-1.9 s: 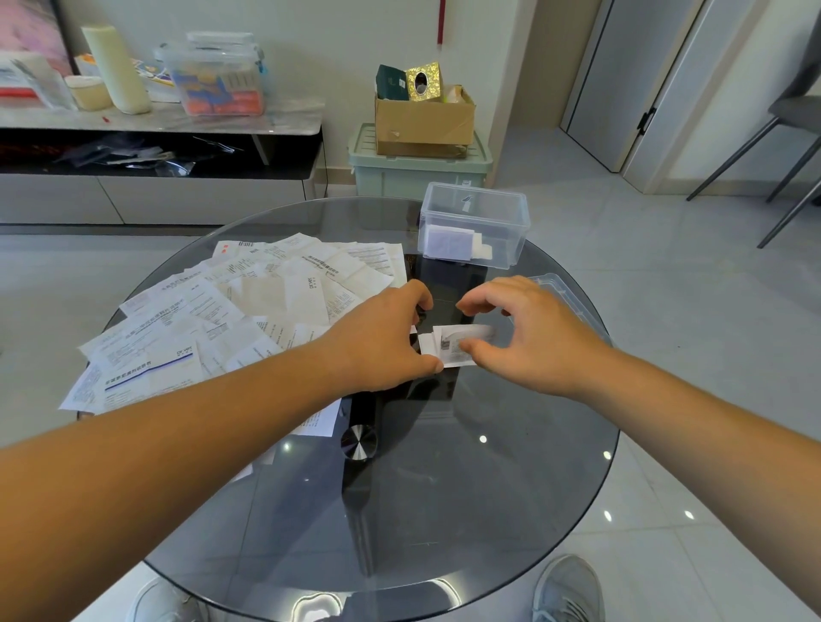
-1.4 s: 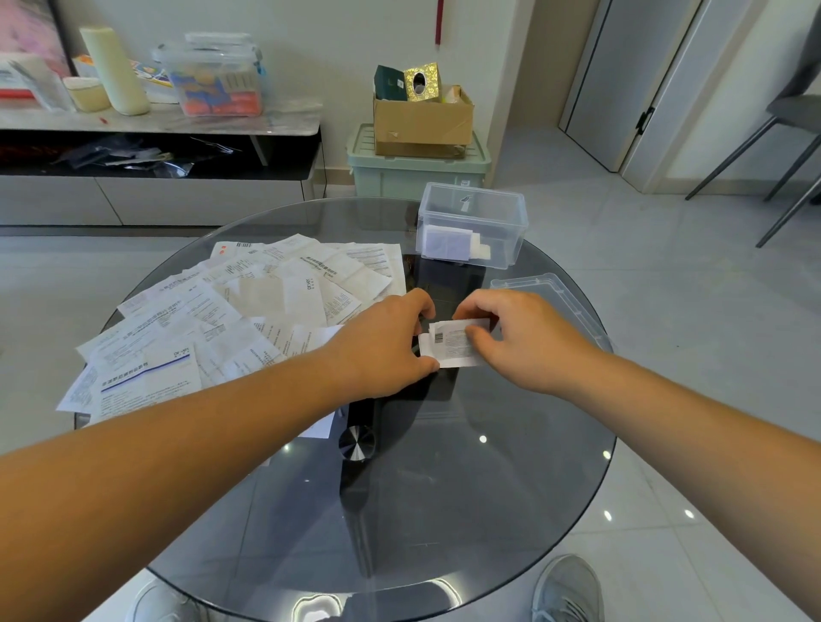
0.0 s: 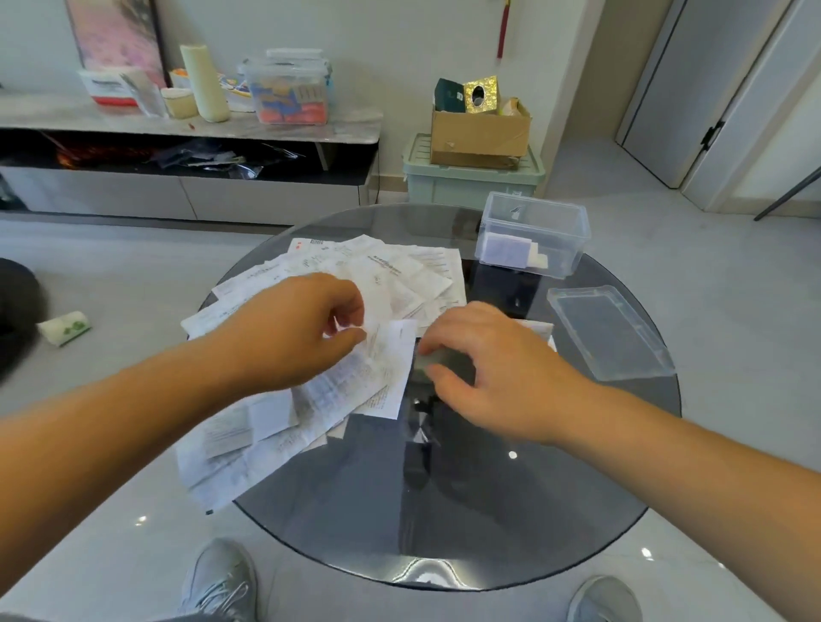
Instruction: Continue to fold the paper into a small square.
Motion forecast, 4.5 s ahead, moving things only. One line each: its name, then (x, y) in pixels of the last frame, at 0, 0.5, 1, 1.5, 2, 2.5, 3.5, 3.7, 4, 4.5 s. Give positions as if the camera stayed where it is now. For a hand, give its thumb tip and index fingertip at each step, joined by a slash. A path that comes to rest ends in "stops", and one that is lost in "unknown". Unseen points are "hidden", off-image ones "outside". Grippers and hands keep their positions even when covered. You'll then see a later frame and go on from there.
white leaflet with blue stripe: (257, 418) (269, 400) (307, 374) (444, 440) (481, 456) (490, 514) (493, 459) (494, 463) (489, 465) (487, 457)
left hand: (370, 331)/(366, 326) (295, 437)/(289, 359) (315, 380)/(305, 379) (462, 508)/(461, 430) (460, 510)/(465, 465) outside/(474, 515) (459, 491)/(473, 467) (460, 503)/(468, 491) (495, 494)/(494, 416) (465, 430)/(475, 420)
right hand: (428, 365)/(416, 352) (328, 429)/(316, 391) (345, 413)/(326, 369) (473, 526)/(455, 451) (498, 551)/(479, 454) outside/(489, 514) (513, 467)/(500, 429) (517, 470)/(502, 426) (511, 465)/(491, 426) (511, 445)/(493, 418)

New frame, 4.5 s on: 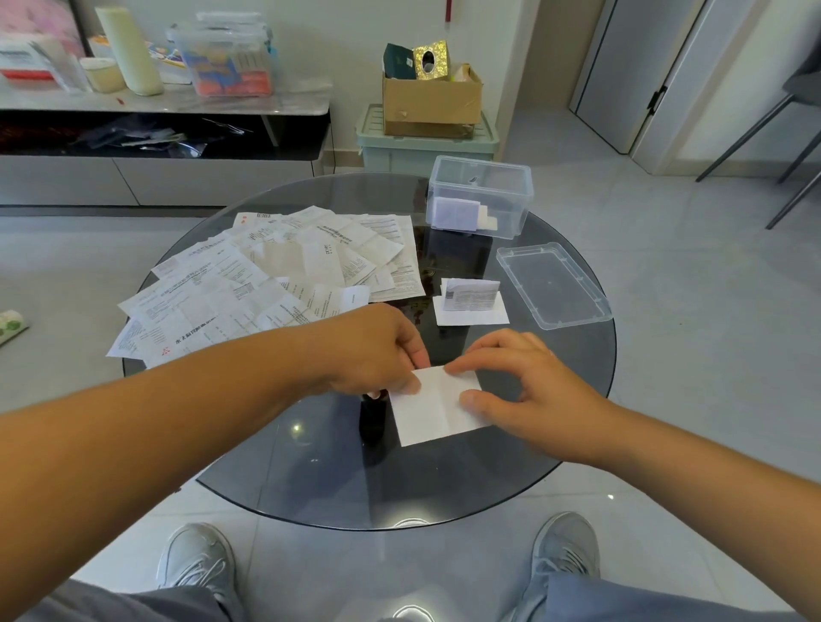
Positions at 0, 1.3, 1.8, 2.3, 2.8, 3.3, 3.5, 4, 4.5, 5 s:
folded plain white paper: (471, 315) (471, 315) (471, 315) (471, 315) (471, 315) (471, 315) (471, 315) (461, 329) (475, 331) (459, 330)
white leaflet with blue stripe: (436, 404) (446, 363) (450, 389) (448, 386) (445, 388) (452, 391) (473, 354) (483, 302) (464, 316) (460, 318)
left hand: (417, 383)/(426, 374) (426, 347)/(436, 337) (439, 397)/(421, 390) (455, 408)/(433, 370) (441, 407)/(438, 370) (445, 410)/(438, 372) (446, 291)/(439, 266) (450, 282)/(465, 283) (475, 338)/(465, 306) (469, 327)/(461, 309)
right hand: (460, 393)/(443, 370) (469, 348)/(477, 314) (456, 388)/(459, 387) (446, 398)/(443, 364) (469, 406)/(450, 367) (453, 394)/(461, 373) (475, 355)/(473, 331) (491, 295)/(484, 291) (471, 308)/(467, 294) (473, 324)/(467, 322)

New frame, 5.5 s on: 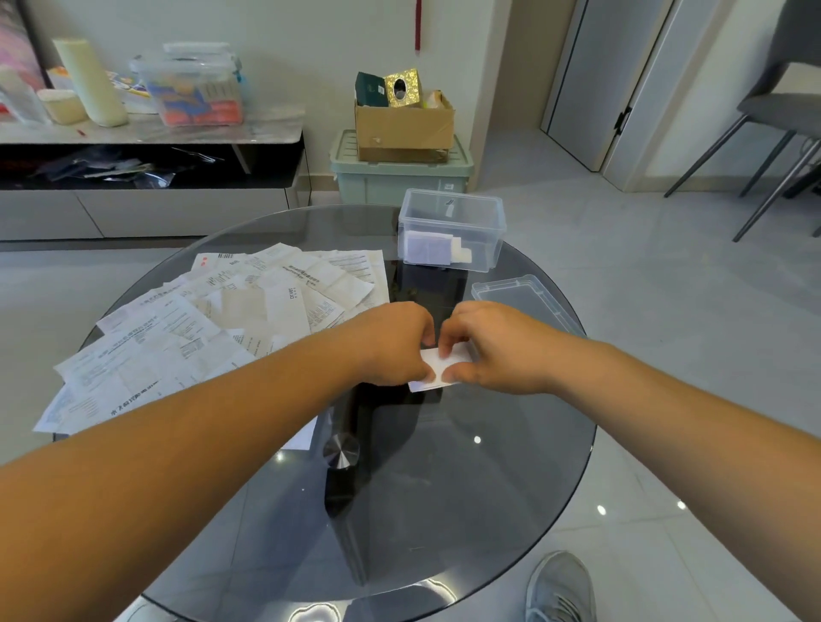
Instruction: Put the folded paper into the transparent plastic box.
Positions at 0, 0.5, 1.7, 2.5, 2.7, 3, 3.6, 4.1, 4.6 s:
white leaflet with blue stripe: (441, 365) (439, 363) (466, 194) (465, 200) (466, 201) (466, 199) (456, 209) (444, 224) (438, 243)
left hand: (432, 372)/(433, 344) (435, 370)/(430, 341) (461, 248)/(450, 211) (468, 262)/(442, 235) (461, 267)/(447, 228) (464, 264)/(447, 239) (458, 253)/(447, 238) (450, 246)/(440, 238) (447, 253)/(425, 235)
right hand: (442, 374)/(440, 357) (441, 375)/(439, 340) (469, 183)/(470, 187) (468, 186)/(468, 190) (469, 188)/(470, 192) (468, 187)/(470, 190) (458, 196)/(460, 203) (441, 211)/(437, 216) (436, 228)/(432, 235)

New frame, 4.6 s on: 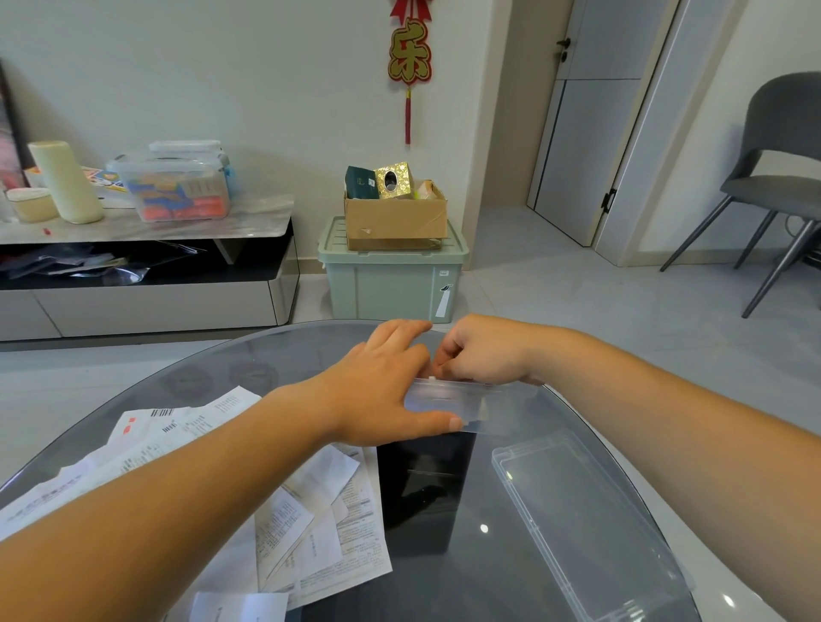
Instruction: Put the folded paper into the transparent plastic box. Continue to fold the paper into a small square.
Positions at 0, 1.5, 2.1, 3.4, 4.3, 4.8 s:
large leaflet with dense text: hidden outside outside (439, 576) outside outside
left hand: (458, 422)/(426, 388) (447, 427)/(427, 321) (297, 480)/(280, 437) outside outside outside
right hand: (439, 373)/(435, 386) (428, 323)/(417, 332) (410, 324)/(386, 366) outside/(500, 607) outside outside

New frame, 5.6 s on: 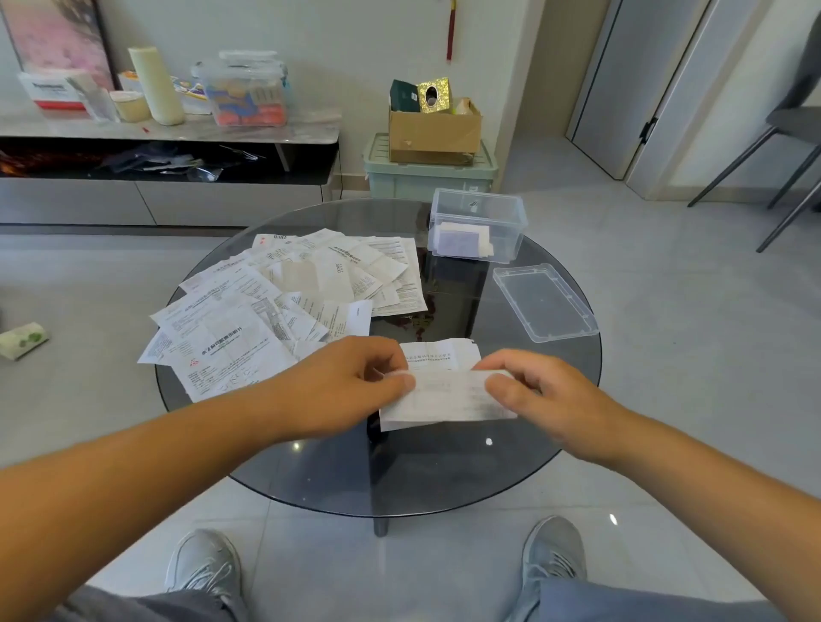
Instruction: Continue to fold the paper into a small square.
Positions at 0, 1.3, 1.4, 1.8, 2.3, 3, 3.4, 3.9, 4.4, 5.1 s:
large leaflet with dense text: (444, 389) (430, 383) (432, 385) (441, 368) (447, 326) (462, 340) (449, 353) (450, 353) (447, 353) (447, 366)
left hand: (414, 376)/(402, 394) (440, 383)/(439, 349) (438, 377)/(438, 339) (426, 330)/(435, 330) (420, 325)/(435, 302) (410, 365)/(438, 320) (421, 367)/(421, 370) (426, 340)/(405, 352) (447, 356)/(430, 309) (424, 363)/(440, 334)
right hand: (476, 381)/(468, 380) (445, 401)/(434, 371) (451, 402)/(435, 373) (464, 364)/(474, 299) (485, 317)/(485, 321) (490, 332)/(492, 337) (485, 322)/(481, 335) (467, 361)/(475, 358) (441, 360)/(462, 312) (472, 366)/(458, 335)

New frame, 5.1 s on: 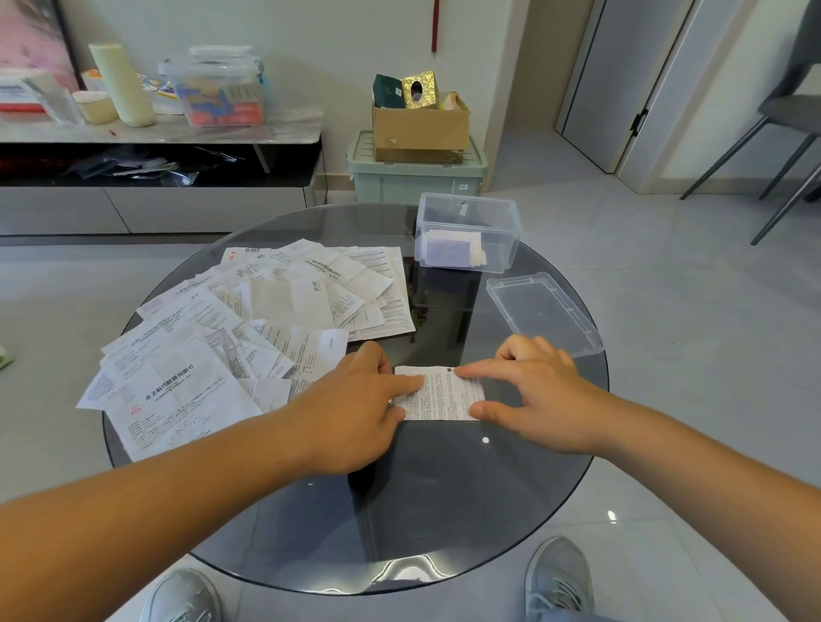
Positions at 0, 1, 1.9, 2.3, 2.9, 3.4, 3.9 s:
large leaflet with dense text: (439, 394) (440, 394) (467, 319) stops
white leaflet with barcode: (180, 401) (180, 401) (180, 401) (180, 401) (59, 456) (263, 368) (422, 414)
left hand: (412, 397)/(430, 361) (421, 410)/(438, 370) (362, 329)/(369, 310) (228, 361)/(226, 342) (215, 435)/(187, 379) (334, 433)/(336, 348) (409, 462)/(418, 417)
right hand: (467, 399)/(450, 360) (463, 407)/(450, 357) (440, 371)/(444, 348) (335, 377)/(340, 365) (204, 450)/(237, 384) (364, 366)/(387, 336) (452, 408)/(454, 383)

